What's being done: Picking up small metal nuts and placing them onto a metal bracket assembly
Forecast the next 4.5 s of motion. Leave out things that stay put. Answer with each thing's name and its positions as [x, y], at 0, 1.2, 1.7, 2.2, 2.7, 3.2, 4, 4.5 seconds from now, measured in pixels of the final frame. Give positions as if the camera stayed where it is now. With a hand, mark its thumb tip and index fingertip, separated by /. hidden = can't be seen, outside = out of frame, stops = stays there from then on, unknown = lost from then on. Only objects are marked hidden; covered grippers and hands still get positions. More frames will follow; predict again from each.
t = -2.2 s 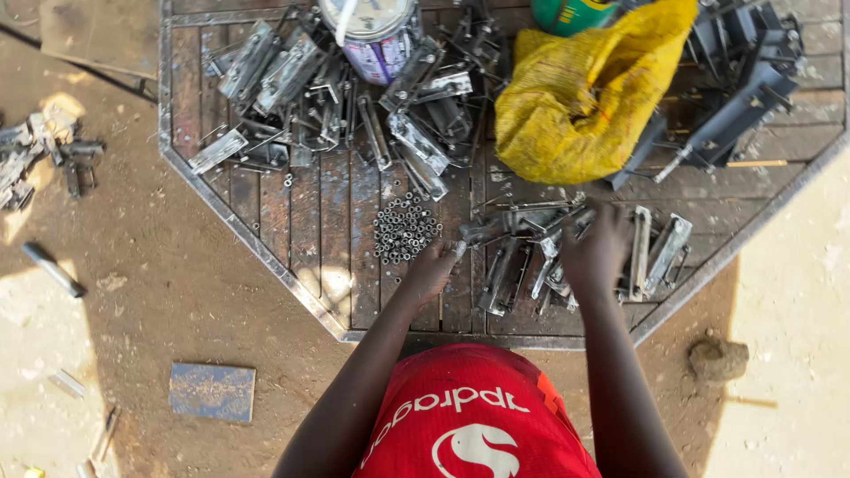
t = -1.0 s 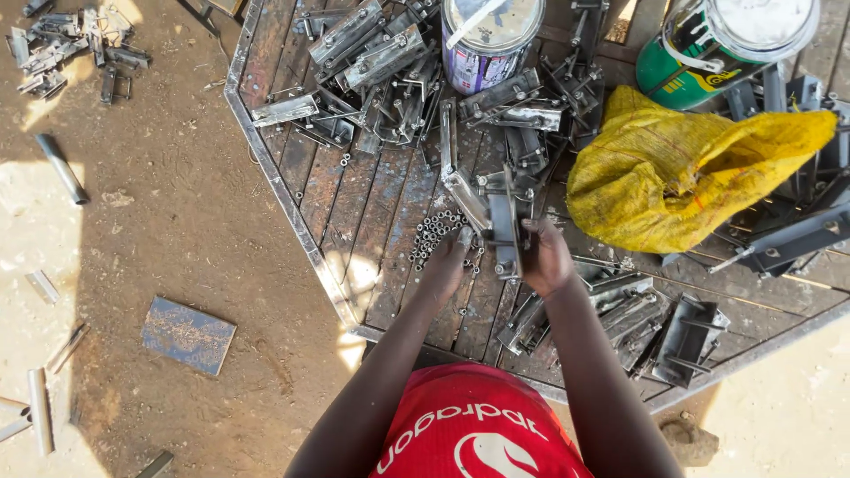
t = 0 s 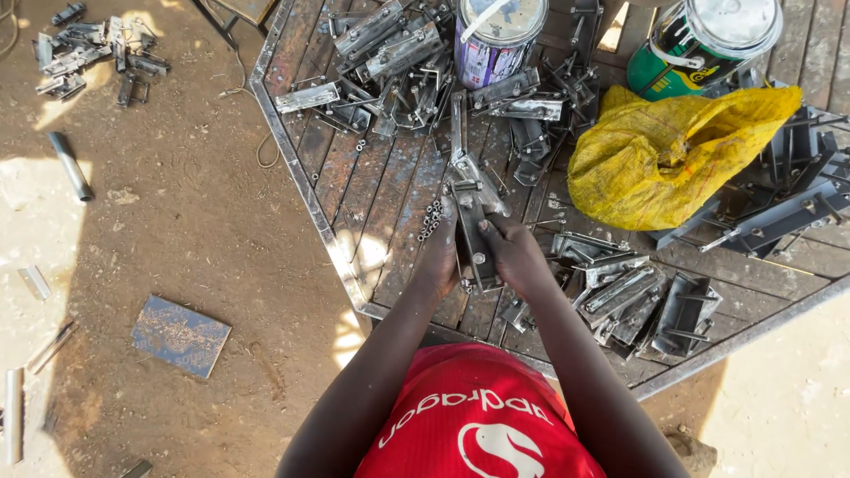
steel angle bracket with bolts: [474, 236] [449, 229] [443, 226] [442, 223] [445, 226] [447, 227] [450, 226] [443, 223]
left hand: [457, 206]/[481, 206] [458, 220]/[444, 213] [448, 222]/[433, 210] [440, 217]/[425, 210] [446, 219]/[429, 211] [453, 215]/[436, 206] [455, 221]/[441, 212] [447, 214]/[430, 204]
right hand: [479, 228]/[471, 234] [489, 249]/[483, 246] [487, 251]/[474, 239] [495, 248]/[474, 234] [489, 249]/[479, 236] [489, 245]/[483, 246] [488, 243]/[486, 241] [495, 244]/[489, 240]

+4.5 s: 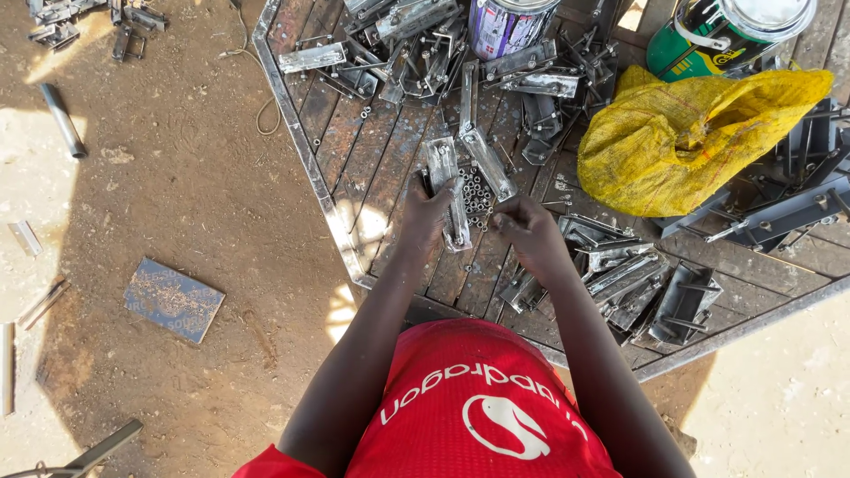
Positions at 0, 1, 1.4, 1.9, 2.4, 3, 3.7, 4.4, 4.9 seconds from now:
steel angle bracket with bolts: [449, 194] [464, 212] [464, 212] [462, 214] [464, 214] [462, 215] [442, 219] [454, 224] [453, 227]
left hand: [453, 185]/[436, 175] [463, 208]/[445, 185] [468, 209]/[458, 188] [466, 209]/[456, 185] [469, 215]/[460, 190] [459, 212]/[450, 190] [416, 199]/[464, 197] [459, 206]/[469, 213] [456, 208]/[464, 214]
right hand: [501, 218]/[495, 214] [506, 200]/[501, 199] [507, 201]/[498, 193] [501, 197]/[498, 194] [501, 197]/[501, 183] [504, 203]/[498, 198] [502, 197]/[494, 198] [505, 186]/[497, 184] [496, 191]/[489, 192]

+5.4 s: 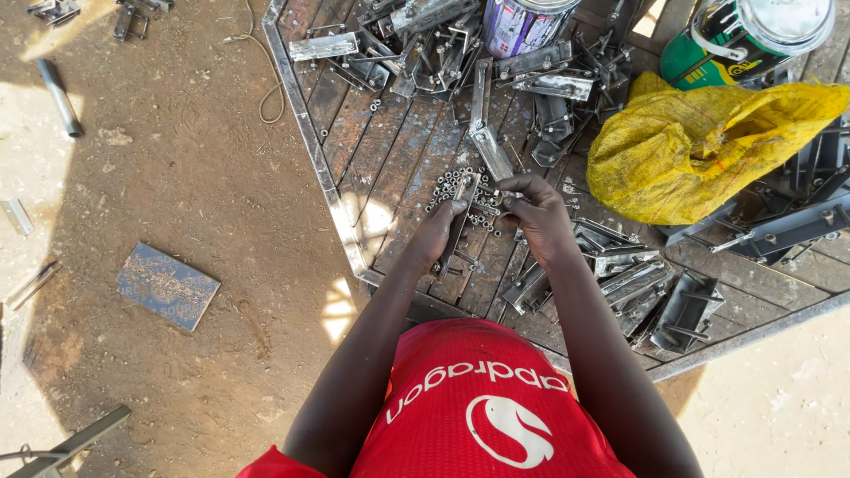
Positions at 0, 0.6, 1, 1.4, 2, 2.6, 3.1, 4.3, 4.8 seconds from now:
steel angle bracket with bolts: [458, 224] [457, 224] [458, 227] [458, 228] [459, 229] [429, 217] [424, 214] stops
left hand: [464, 205]/[473, 211] [464, 207]/[475, 215] [469, 205]/[476, 213] [467, 208]/[474, 216] [469, 208]/[477, 219] [416, 196]/[440, 199] [412, 190]/[436, 192] [402, 190]/[429, 186] [404, 192]/[431, 188]
right hand: [504, 196]/[504, 185] [503, 194]/[504, 185] [509, 193]/[503, 194] [503, 203]/[503, 191] [507, 194]/[501, 198] [464, 245]/[461, 248] [458, 246]/[460, 234] [455, 248]/[446, 238] [456, 233]/[445, 234]

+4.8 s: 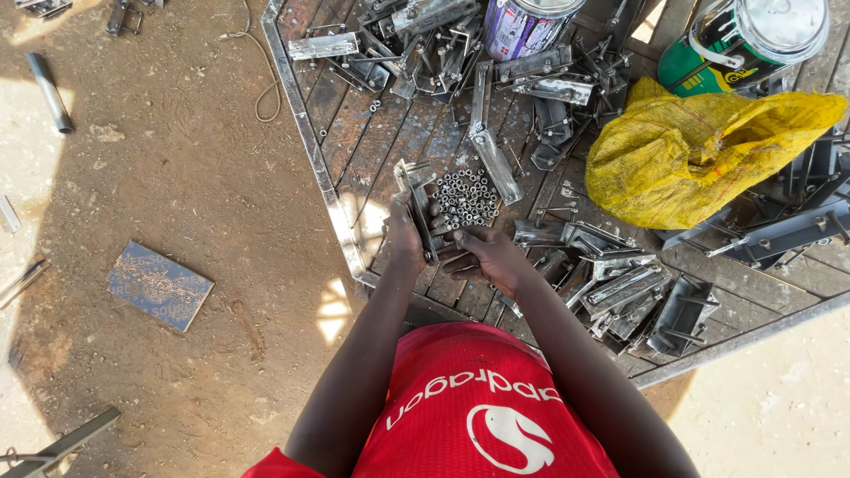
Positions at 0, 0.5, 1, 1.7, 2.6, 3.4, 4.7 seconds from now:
steel angle bracket with bolts: [418, 212] [416, 212] [418, 215] [411, 224] [400, 235] [397, 237] [405, 234]
left hand: [404, 194]/[430, 191] [404, 194]/[430, 190] [407, 193]/[433, 189] [400, 209]/[414, 217] [394, 216]/[403, 227] [389, 216]/[398, 231] [406, 215]/[411, 227]
right hand: [456, 236]/[445, 237] [454, 247]/[442, 239] [451, 242]/[438, 241] [487, 241]/[488, 222] [463, 273]/[462, 263] [471, 238]/[478, 232] [468, 236]/[472, 215]

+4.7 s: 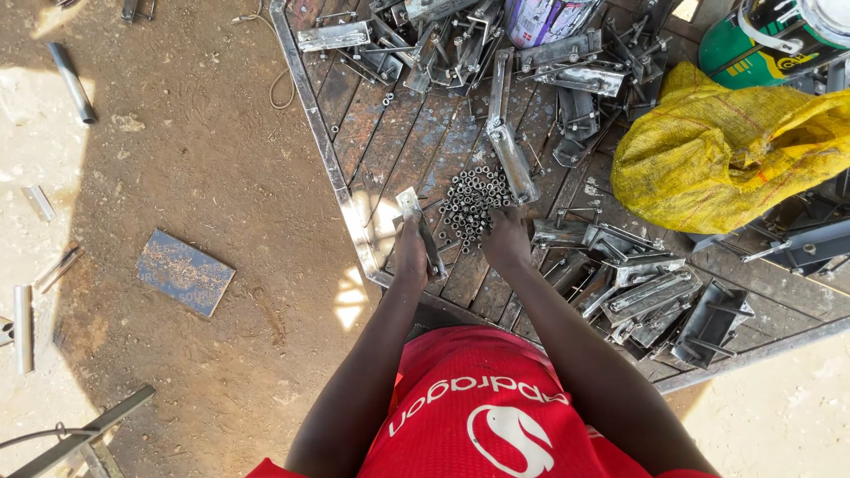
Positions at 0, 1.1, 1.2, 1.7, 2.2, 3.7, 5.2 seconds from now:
steel angle bracket with bolts: [421, 234] [702, 320] stops
steel angle bracket with bolts: [513, 165] [513, 165] [513, 165] [513, 165] [520, 154] [450, 216] [452, 218]
left hand: [422, 217]/[427, 229] [567, 263]/[563, 270] [559, 262]/[552, 268] [483, 229]/[479, 233] [483, 187]/[484, 198] [428, 187]/[437, 201] [449, 184]/[447, 207]
right hand: [486, 235]/[491, 213] [683, 343]/[721, 340] [680, 332]/[743, 339] [519, 192]/[557, 154] [501, 193]/[547, 152] [493, 237]/[488, 232] [490, 245]/[483, 249]

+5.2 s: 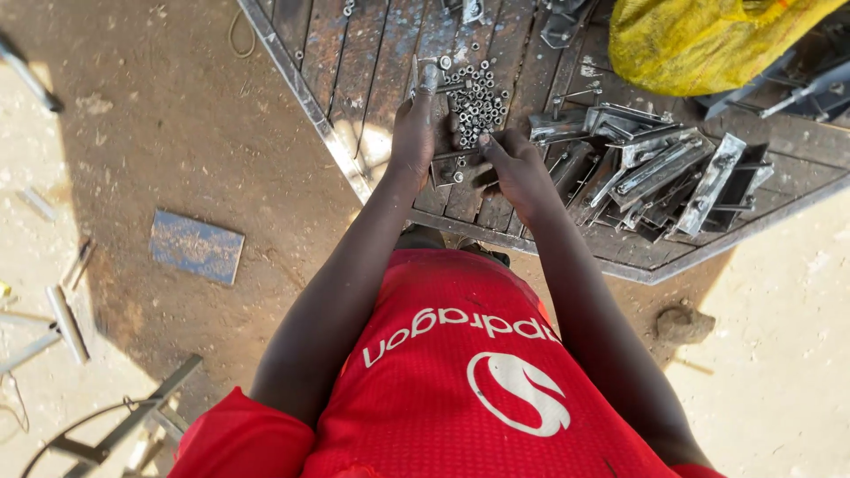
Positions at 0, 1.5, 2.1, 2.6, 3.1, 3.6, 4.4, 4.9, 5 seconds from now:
steel angle bracket with bolts: [440, 122] [408, 109] [417, 93] [426, 87] [424, 84] [417, 79] [407, 75] stops
left hand: [429, 82]/[432, 112] [403, 64]/[417, 73] [412, 42]/[427, 71] [417, 68]/[431, 76] [413, 67]/[422, 75] [399, 42]/[417, 64] [401, 32]/[420, 63] [395, 25]/[412, 62] [402, 17]/[415, 58]
right hand: [483, 141]/[476, 149] [441, 136]/[443, 142] [440, 141]/[450, 125] [433, 112]/[442, 108] [430, 120]/[442, 110] [423, 124]/[434, 102] [415, 113]/[430, 104] [417, 122]/[427, 105] [412, 116]/[423, 104]

